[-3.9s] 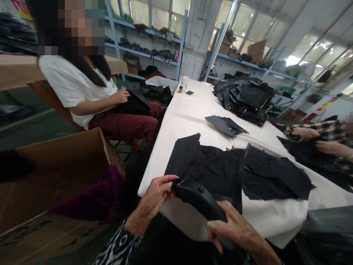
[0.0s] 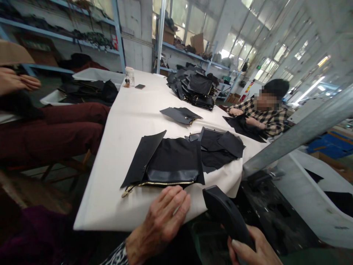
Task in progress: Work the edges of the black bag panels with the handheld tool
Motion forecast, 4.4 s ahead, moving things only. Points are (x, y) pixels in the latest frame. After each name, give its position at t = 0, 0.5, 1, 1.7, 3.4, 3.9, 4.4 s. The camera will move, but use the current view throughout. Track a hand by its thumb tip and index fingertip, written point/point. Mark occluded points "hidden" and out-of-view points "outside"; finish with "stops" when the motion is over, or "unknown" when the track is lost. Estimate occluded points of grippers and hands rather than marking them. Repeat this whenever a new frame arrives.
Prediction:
black handheld electric trimmer: hidden hidden (205, 207) (211, 188) hidden hidden (235, 225)
black bag panel with gold zipper: (167, 162) (162, 154) (162, 158) (161, 159) hidden hidden (158, 163)
left hand: (182, 208)/(192, 198) (173, 168)/(173, 171) (169, 161)/(168, 170) (169, 161)/(167, 171) unknown

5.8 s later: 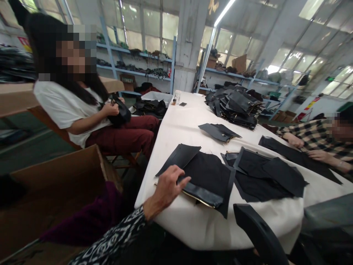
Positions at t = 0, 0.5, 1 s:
black bag panel with gold zipper: (199, 175) (207, 180) (213, 178)
left hand: (191, 180)/(186, 178) (190, 171)/(183, 175) (193, 177)/(188, 184)

